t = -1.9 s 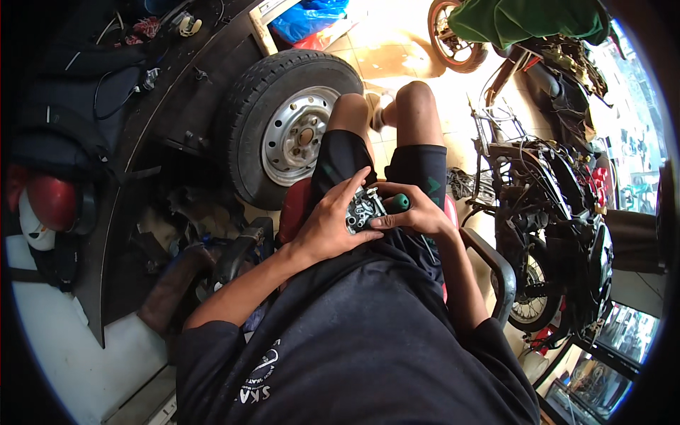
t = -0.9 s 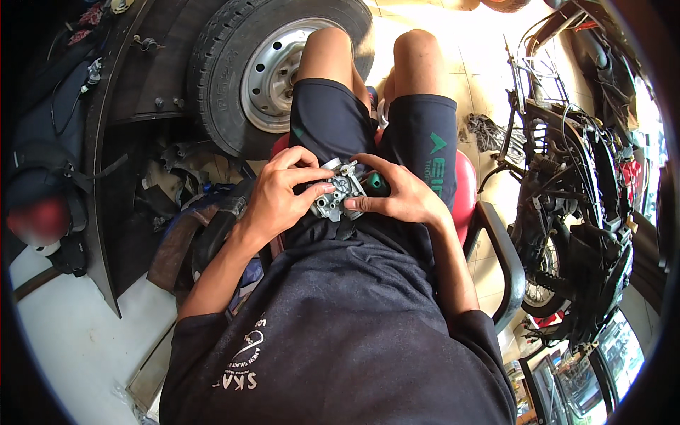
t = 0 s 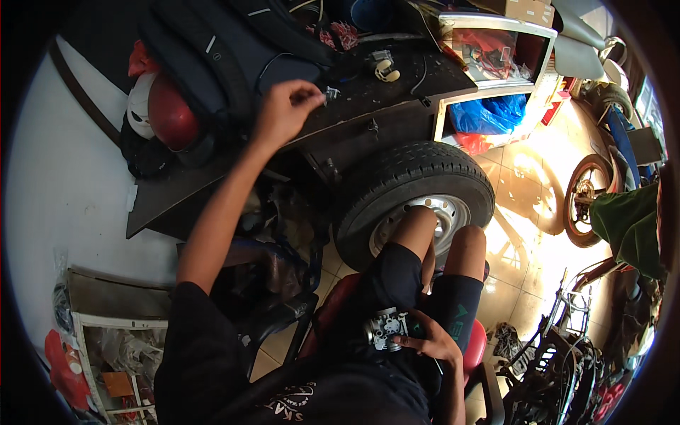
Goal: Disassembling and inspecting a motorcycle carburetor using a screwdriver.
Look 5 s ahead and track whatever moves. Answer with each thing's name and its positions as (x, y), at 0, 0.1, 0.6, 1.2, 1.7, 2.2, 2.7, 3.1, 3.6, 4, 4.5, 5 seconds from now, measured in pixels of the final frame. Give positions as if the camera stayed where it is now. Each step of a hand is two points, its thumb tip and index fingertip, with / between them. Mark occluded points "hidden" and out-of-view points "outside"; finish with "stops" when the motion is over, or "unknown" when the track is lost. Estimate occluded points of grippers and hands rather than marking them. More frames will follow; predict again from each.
silver metal carburetor: (388, 328) (387, 328) (391, 329) (391, 329) (394, 324) (408, 302) (382, 293) (374, 289) (374, 283) (372, 277) (363, 277) (351, 278)
small screwdriver with dark green handle: hidden hidden hidden hidden hidden (434, 310) (426, 302) (418, 297) (453, 299) (431, 303) (455, 291) (429, 281)
left hand: (323, 103)/(321, 100) (313, 87)/(311, 85) (319, 77)/(320, 76) (317, 77)/(324, 75) (356, 231)/(362, 229) (382, 285)/(384, 271) (343, 263)/(390, 259) (345, 248)/(385, 260) (333, 237)/(389, 251) (334, 241)/(381, 248) (322, 239)/(376, 245) (309, 239)/(369, 245)
right hand: (394, 342)/(406, 314) (394, 341)/(406, 313) (398, 341)/(411, 316) (399, 342)/(411, 317) (393, 342)/(411, 306) (409, 328)/(431, 282) (382, 316)/(412, 267) (391, 286)/(403, 277) (444, 283)/(429, 277) (412, 291)/(410, 278) (444, 291)/(447, 263) (411, 271)/(413, 259)

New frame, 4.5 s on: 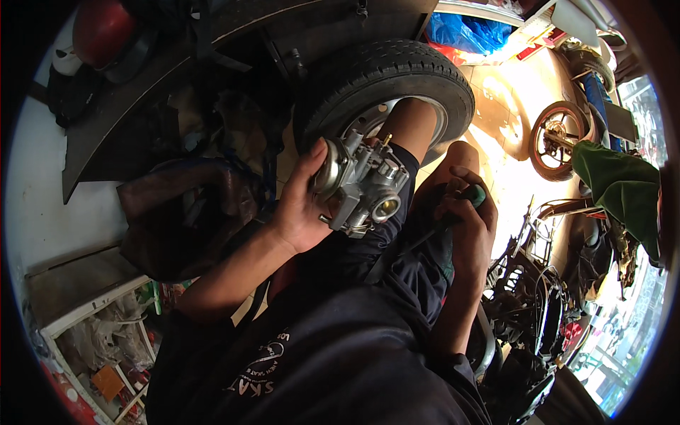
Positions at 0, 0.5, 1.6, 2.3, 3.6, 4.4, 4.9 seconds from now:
silver metal carburetor: (359, 184) (345, 185) (354, 169) (343, 168) (328, 191) (294, 170) (306, 154)
small screwdriver with dark green handle: (463, 202) (439, 188) hidden (358, 2) (499, 216) (355, 256) (467, 221)
left hand: (306, 136)/(369, 143) (284, 138)/(365, 142) (317, 136)/(338, 129) (289, 129)/(340, 133) (257, 141)/(372, 136) (282, 139)/(343, 127) (273, 124)/(351, 116)
right hand: (452, 201)/(452, 169) (417, 176)/(416, 162) outside (341, 4)/outside (483, 202)/(484, 213) (329, 245)/(328, 185) (423, 198)/(430, 187)

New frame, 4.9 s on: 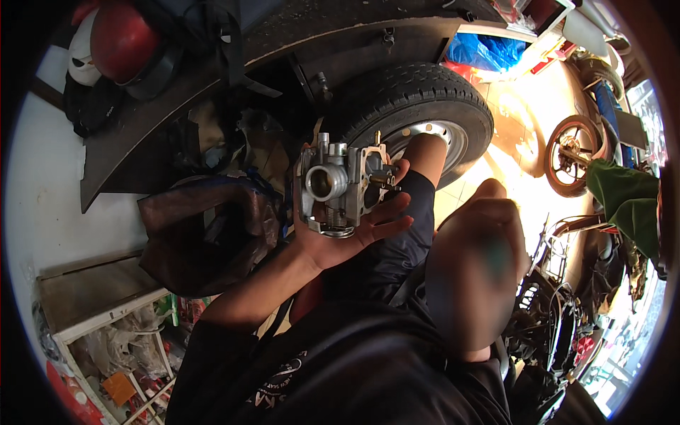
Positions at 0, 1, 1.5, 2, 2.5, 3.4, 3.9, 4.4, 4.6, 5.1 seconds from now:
silver metal carburetor: (342, 187) (362, 182) (368, 186) (372, 185) (388, 193) (391, 206) (377, 196) (388, 213) (374, 209) (364, 208)
small screwdriver with dark green handle: (493, 258) (393, 19) (389, 13) (381, 9) (381, 9) (381, 9) (381, 9) (381, 9) (381, 9) hidden
long screwdriver with translucent green and black handle: hidden hidden hidden hidden hidden hidden (536, 261) (581, 275) (574, 289) (569, 286)
left hand: (309, 156)/(385, 151) (318, 153)/(388, 150) (323, 157)/(398, 160) (321, 152)/(393, 156) (328, 154)/(395, 151) (350, 167)/(409, 180) (343, 161)/(402, 181) (364, 177)/(387, 183) (349, 174)/(376, 178) (335, 174)/(363, 179)
right hand: (454, 236)/(461, 227) (380, 20)/(393, 6) (378, 15)/(392, 3) (420, 36)/(443, 27) (477, 286)/(475, 288) (461, 279)/(467, 271) (540, 258)/(556, 245) unknown

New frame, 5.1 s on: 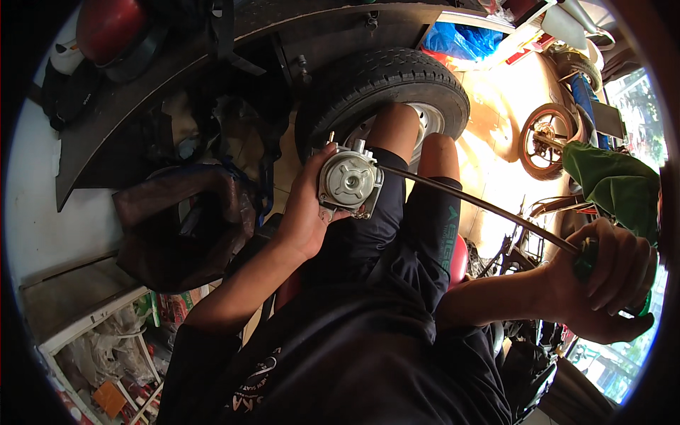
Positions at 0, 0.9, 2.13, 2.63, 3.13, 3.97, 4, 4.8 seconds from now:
silver metal carburetor: (350, 182) (350, 182) (349, 181) (349, 180) (349, 179) (348, 179) (348, 179) (312, 166)
long screwdriver with translucent green and black handle: (561, 243) (556, 243) (554, 248) (554, 247) (548, 248) (511, 283) (515, 274) (504, 287)
left hand: (320, 148)/(348, 153) (319, 149)/(346, 153) (317, 148)/(350, 152) (316, 148)/(349, 151) (318, 148)/(347, 152) (322, 150)/(342, 152) (323, 151)/(343, 154) (289, 155)/(279, 134)

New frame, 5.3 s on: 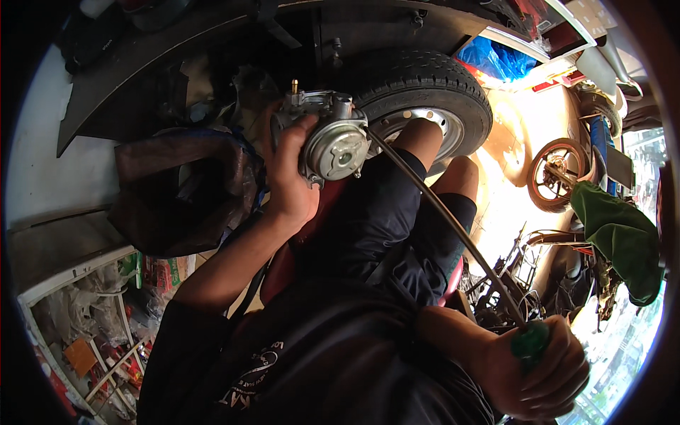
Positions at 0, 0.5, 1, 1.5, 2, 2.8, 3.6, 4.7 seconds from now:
silver metal carburetor: (327, 138) (325, 142) (341, 154) (336, 148) (332, 146) (394, 205) (426, 245) (423, 244)
long screwdriver with translucent green and black handle: (505, 297) (497, 304) (496, 321) (505, 313) (495, 315) (518, 318) (512, 311) (531, 256)
left hand: (291, 122)/(312, 102) (302, 124)/(306, 102) (324, 128)/(331, 119) (321, 132)/(321, 117) (318, 123)/(332, 120) (382, 172)/(394, 176) (435, 241)/(444, 221) (428, 257)/(435, 233)
right hand: (556, 416)/(533, 412) (544, 397)/(527, 407) outside/(543, 419) outside/(537, 419) outside/(529, 420) outside/(553, 402) (550, 372)/(524, 343) (594, 272)/(563, 244)

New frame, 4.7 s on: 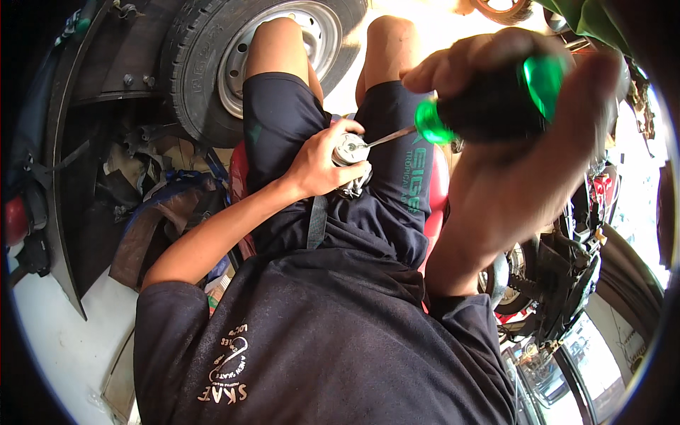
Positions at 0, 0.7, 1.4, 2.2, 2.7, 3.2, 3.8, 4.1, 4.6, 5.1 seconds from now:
silver metal carburetor: (351, 159) (348, 166) (348, 169) (345, 168) (353, 167) (356, 168) (361, 169) (366, 173) (363, 176) (371, 170)
long screwdriver with translucent green and black handle: (436, 121) (430, 65) (437, 84) (482, 108) (488, 158) (457, 138) (427, 164) (443, 172) (428, 161) (416, 179)
left hand: (367, 170)/(359, 135) (365, 173)/(357, 150) (363, 173)/(359, 156) (343, 184)/(366, 155) (354, 157)/(378, 142) (364, 150)/(381, 140) (379, 161)/(376, 128) (393, 162)/(371, 143) (386, 157)/(364, 147) (390, 152)/(384, 152)

